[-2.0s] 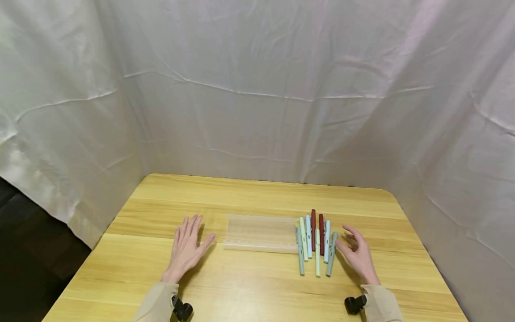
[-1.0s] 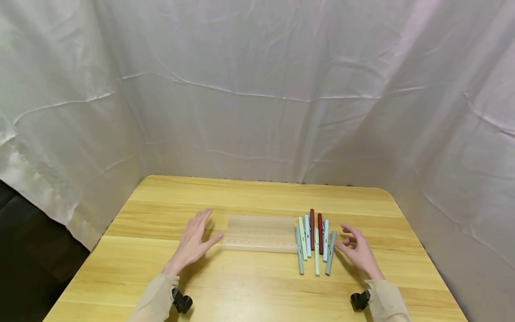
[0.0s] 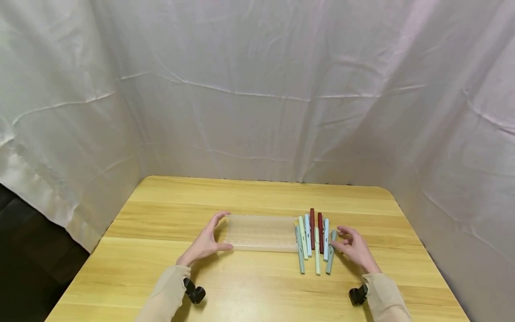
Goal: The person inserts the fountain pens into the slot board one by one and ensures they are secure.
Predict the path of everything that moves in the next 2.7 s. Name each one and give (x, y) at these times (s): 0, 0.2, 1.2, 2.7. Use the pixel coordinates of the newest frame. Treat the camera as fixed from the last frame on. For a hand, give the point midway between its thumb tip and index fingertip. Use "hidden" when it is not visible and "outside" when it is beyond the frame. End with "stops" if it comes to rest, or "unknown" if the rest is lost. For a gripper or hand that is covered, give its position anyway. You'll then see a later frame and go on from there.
right hand: (336, 236) (336, 236) (332, 235) (336, 224)

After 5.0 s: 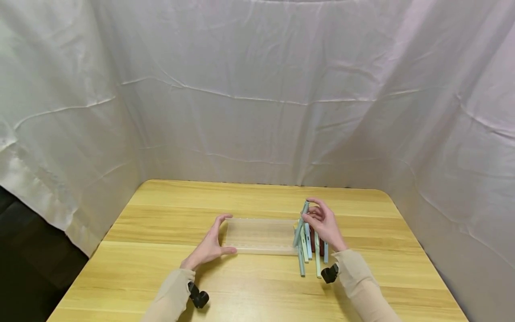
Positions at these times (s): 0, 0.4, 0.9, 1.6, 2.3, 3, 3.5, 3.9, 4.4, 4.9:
right hand: (306, 207) (302, 209) (300, 210) (297, 213) (295, 213) (294, 213) (294, 213) (296, 213) (306, 218) (321, 226)

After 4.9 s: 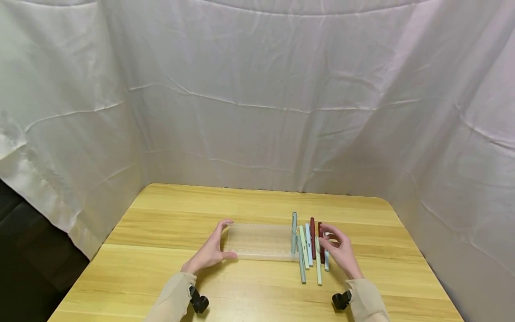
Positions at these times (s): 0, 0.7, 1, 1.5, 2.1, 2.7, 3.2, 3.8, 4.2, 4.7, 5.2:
light blue fountain pen: (327, 255) (327, 255) (327, 255) (326, 250) (327, 249) (331, 253) (328, 258) (328, 259) (329, 257) (327, 250) (321, 244)
right hand: (322, 232) (331, 239) (331, 242) (328, 240) (328, 234) (329, 235) (329, 241) (328, 240) (329, 237) (329, 229) (326, 224)

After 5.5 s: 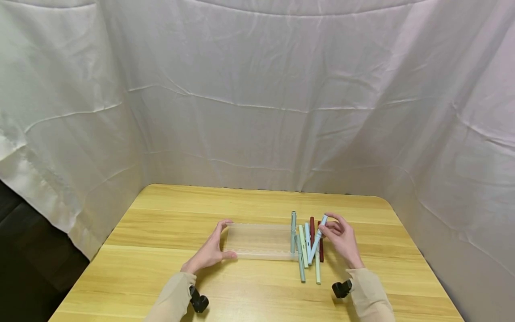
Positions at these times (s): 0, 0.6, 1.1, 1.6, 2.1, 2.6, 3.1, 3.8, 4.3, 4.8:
light blue fountain pen: (317, 239) (310, 233) (301, 230) (295, 230) (291, 232) (289, 234) stops
right hand: (323, 220) (317, 216) (309, 214) (300, 215) (295, 218) (291, 222) stops

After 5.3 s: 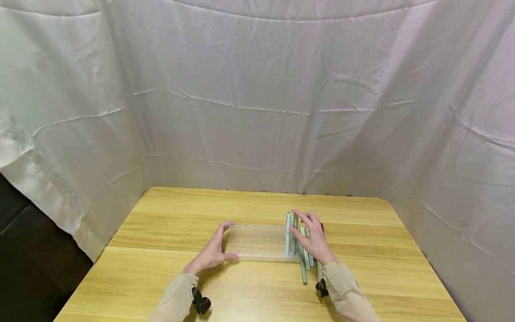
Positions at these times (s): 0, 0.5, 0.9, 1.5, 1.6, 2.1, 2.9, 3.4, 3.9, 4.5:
dark red fountain pen: (323, 227) (323, 227) (323, 227) (323, 227) (323, 227) (323, 227) (322, 244) (322, 245) (324, 256) (324, 254)
right hand: (293, 220) (303, 225) (310, 230) (321, 233) (322, 234) (322, 237) (322, 235) (324, 237) stops

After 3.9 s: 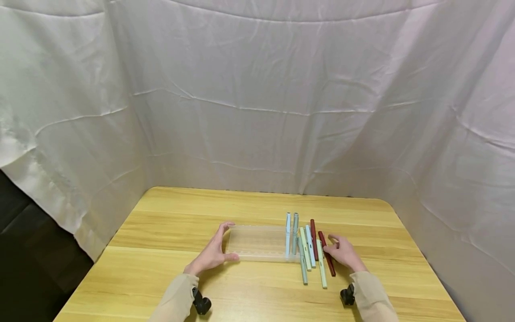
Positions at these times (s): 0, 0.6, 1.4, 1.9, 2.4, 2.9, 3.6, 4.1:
dark red fountain pen: (327, 254) (327, 253) (328, 253) (329, 253) (332, 253) (332, 249) (332, 243) (329, 238)
right hand: (328, 241) (326, 238) (325, 244) (327, 248) (329, 248) (326, 239) (328, 230) (324, 225)

